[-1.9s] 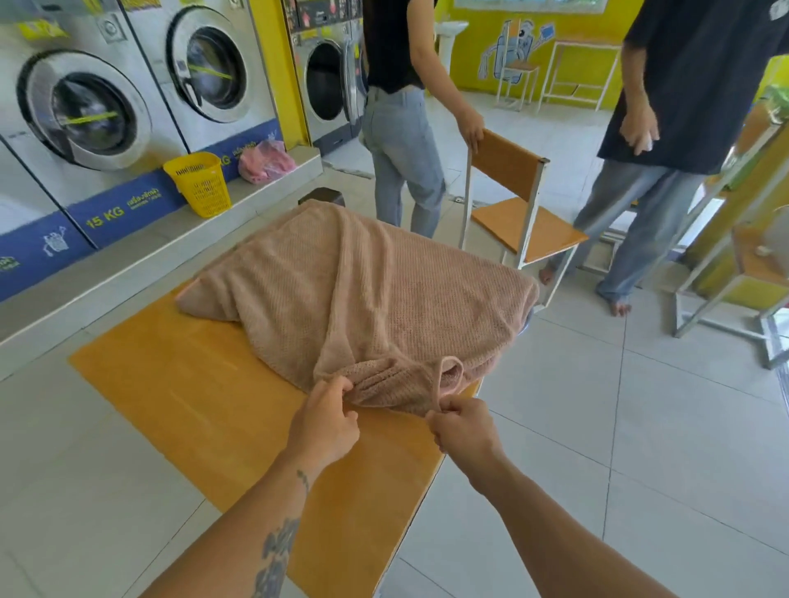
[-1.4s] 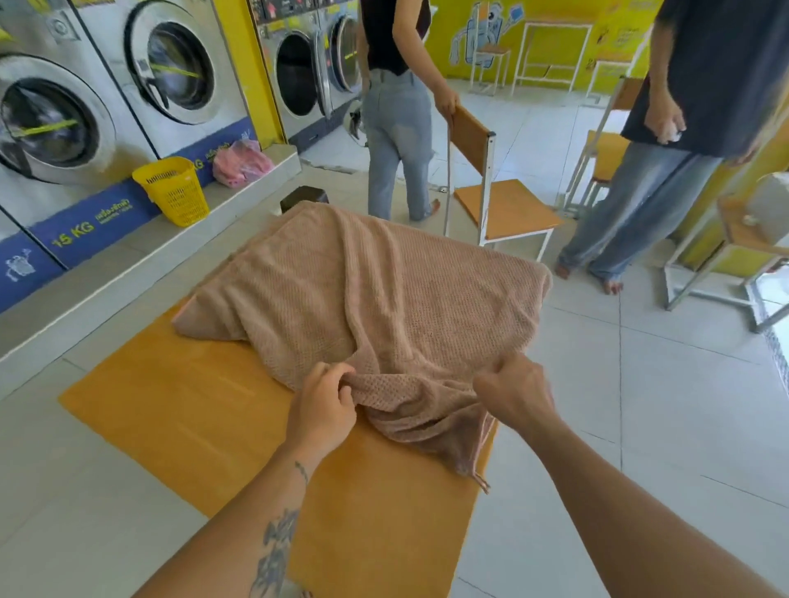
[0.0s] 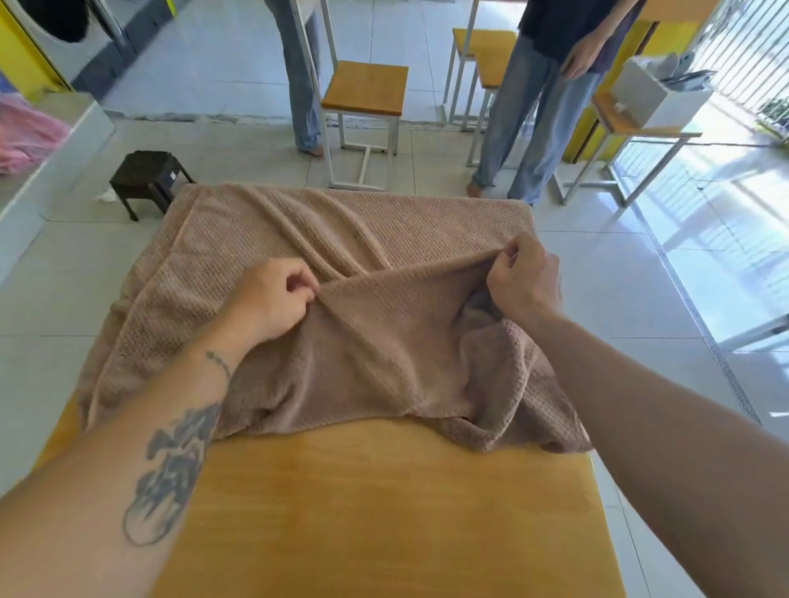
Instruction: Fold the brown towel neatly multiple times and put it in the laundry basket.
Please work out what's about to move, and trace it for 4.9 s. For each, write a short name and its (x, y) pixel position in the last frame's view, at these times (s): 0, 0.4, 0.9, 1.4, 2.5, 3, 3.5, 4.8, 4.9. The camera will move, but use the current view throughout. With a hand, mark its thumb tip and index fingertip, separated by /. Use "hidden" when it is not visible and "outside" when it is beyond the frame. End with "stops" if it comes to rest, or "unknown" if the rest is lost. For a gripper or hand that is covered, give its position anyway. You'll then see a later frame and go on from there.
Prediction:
brown towel: (345, 308) (340, 270) (340, 304) (386, 355) (337, 391) (322, 382) (305, 434) (260, 392) (270, 396)
left hand: (308, 282)/(317, 286) (358, 312)/(368, 307) (467, 443)/(470, 404) (424, 474)/(433, 475) (175, 519)/(191, 495) (172, 471)/(201, 438) (82, 594)/(97, 593) (72, 429)/(57, 408) (86, 478)/(68, 430)
right hand: (509, 255)/(504, 261) (529, 322)/(521, 311) (553, 433)/(552, 438) (585, 525)/(587, 543) (436, 564)/(435, 511) outside/(488, 578) outside/(315, 567) (211, 482)/(211, 471) (196, 539)/(210, 514)

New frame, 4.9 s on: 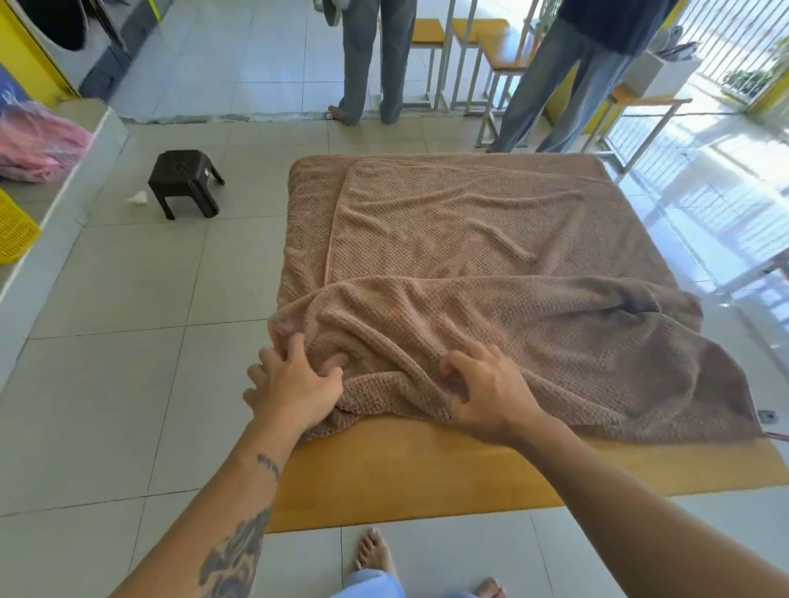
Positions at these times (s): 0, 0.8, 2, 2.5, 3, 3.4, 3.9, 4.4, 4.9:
brown towel: (487, 284) (535, 325) (509, 331) (567, 333) (547, 332) (570, 332) (629, 333) (671, 383) (717, 406)
left hand: (336, 369)/(303, 340) (289, 499)/(297, 425) (494, 470)/(493, 419) (519, 486)/(504, 442) (475, 464)/(468, 438) (545, 381)/(552, 371) (613, 509)/(606, 458) (646, 539)/(648, 520) (713, 514)/(711, 502)
right hand: (452, 392)/(448, 380) (496, 498)/(474, 431) (681, 525)/(656, 451) (684, 486)/(650, 422) (610, 487)/(578, 431) (692, 423)/(646, 376) (750, 481)/(715, 447) outside/(788, 487) outside/(788, 458)

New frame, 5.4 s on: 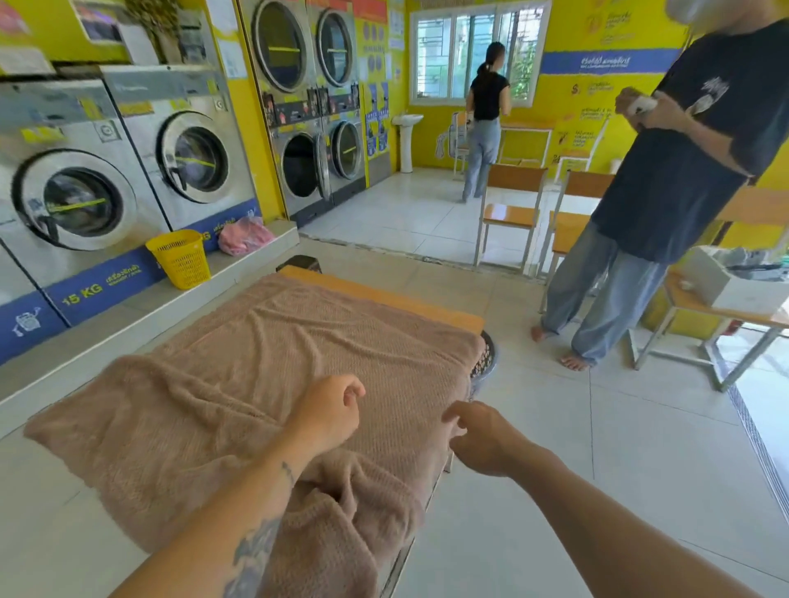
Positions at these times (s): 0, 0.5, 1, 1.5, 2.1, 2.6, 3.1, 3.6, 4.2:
brown towel: (253, 407) (300, 378) (318, 344) (318, 339) (325, 324) (333, 342) (342, 357) (340, 344) (283, 347)
left hand: (351, 391)/(366, 395) (413, 341)/(422, 347) (401, 338)/(412, 336) (395, 331)/(400, 333) (383, 302)/(382, 292) (393, 331)/(392, 321) (444, 370)/(440, 371) (400, 316)/(405, 319) (273, 301)/(275, 297)
right hand: (461, 442)/(441, 418) (472, 362)/(458, 356) (442, 343)/(444, 345) (423, 311)/(425, 313) (453, 311)/(453, 311) (470, 330)/(469, 326) (465, 337)/(454, 333) (428, 303)/(409, 298) (319, 288)/(317, 286)

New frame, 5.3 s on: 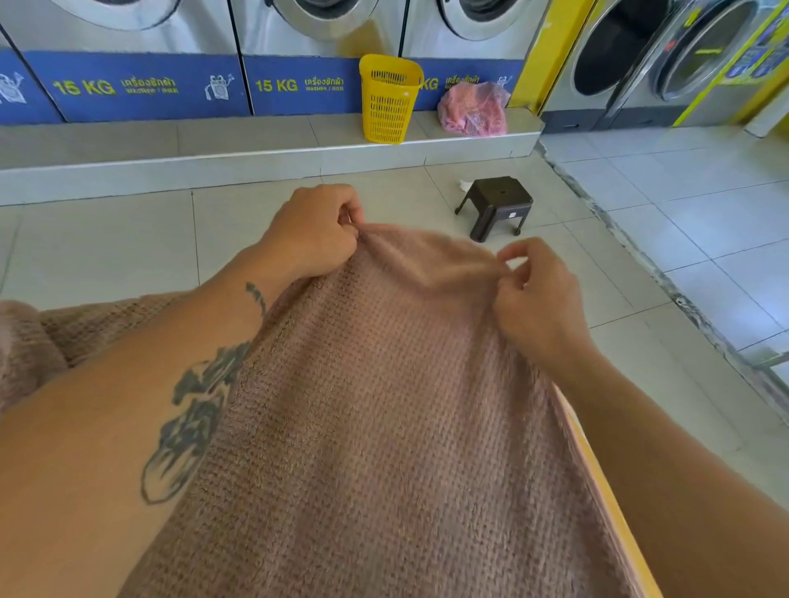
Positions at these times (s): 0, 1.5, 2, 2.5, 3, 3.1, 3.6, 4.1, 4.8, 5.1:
brown towel: (333, 438) outside outside outside outside outside outside outside outside outside
left hand: (344, 222)/(361, 218) outside unknown
right hand: (511, 274)/(497, 254) outside outside outside outside outside outside outside outside outside

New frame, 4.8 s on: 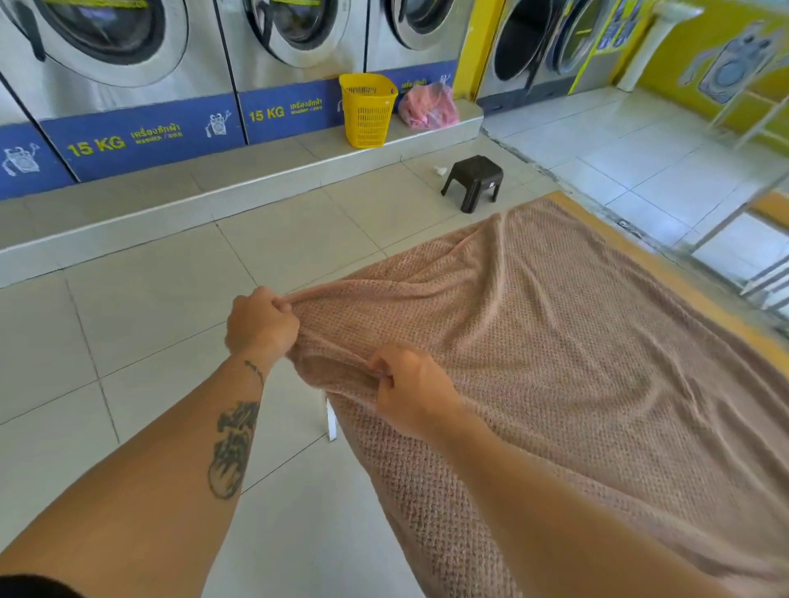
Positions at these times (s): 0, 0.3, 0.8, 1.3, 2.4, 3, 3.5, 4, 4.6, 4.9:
brown towel: (555, 382) (581, 395) (491, 365) (505, 362) outside outside outside outside outside outside
left hand: (283, 305)/(280, 303) (331, 302)/(342, 288) (343, 288)/(349, 298) (318, 286)/(324, 278) outside outside outside outside outside outside
right hand: (396, 377)/(376, 371) (451, 374)/(429, 352) (420, 285)/(413, 275) (416, 257)/(411, 246) outside outside outside outside outside outside

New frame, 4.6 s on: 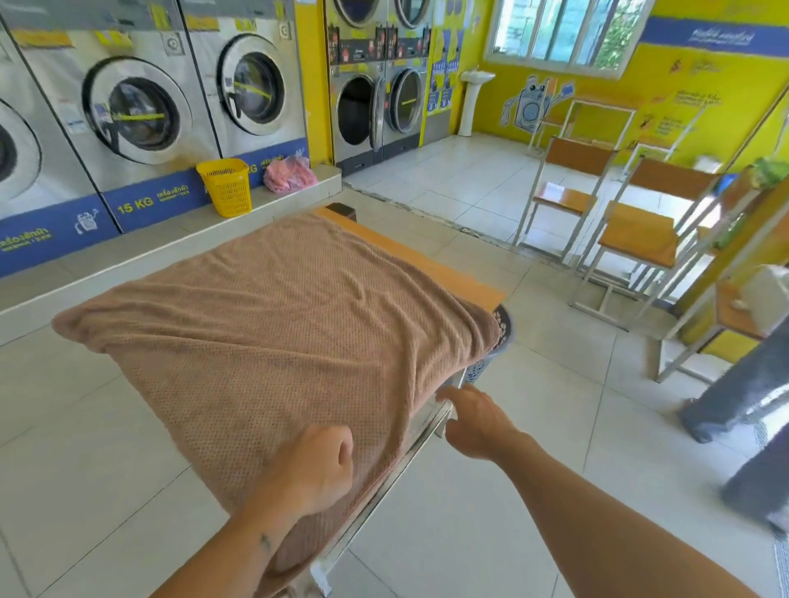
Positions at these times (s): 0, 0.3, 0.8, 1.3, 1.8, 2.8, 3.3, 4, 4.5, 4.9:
brown towel: (284, 345) (339, 315) (363, 306) (378, 292) (404, 272) (359, 286) (367, 274) (389, 254) (377, 266) (373, 279)
left hand: (349, 438)/(348, 456) (448, 365)/(456, 375) (509, 326)/(493, 318) (493, 314)/(479, 317) (488, 297)/(493, 302) (441, 283)/(427, 282) (438, 249)/(441, 255) (458, 235)/(469, 242) (446, 272)/(451, 272) (442, 265)/(441, 276)
right hand: (460, 421)/(440, 394) (543, 352)/(517, 338) (539, 298)/(517, 299) (491, 305)/(483, 310) (493, 277)/(483, 282) (418, 246)/(394, 243) (399, 249)/(377, 244) (393, 217)/(391, 214) (392, 216)/(384, 217) (361, 201)/(356, 202)

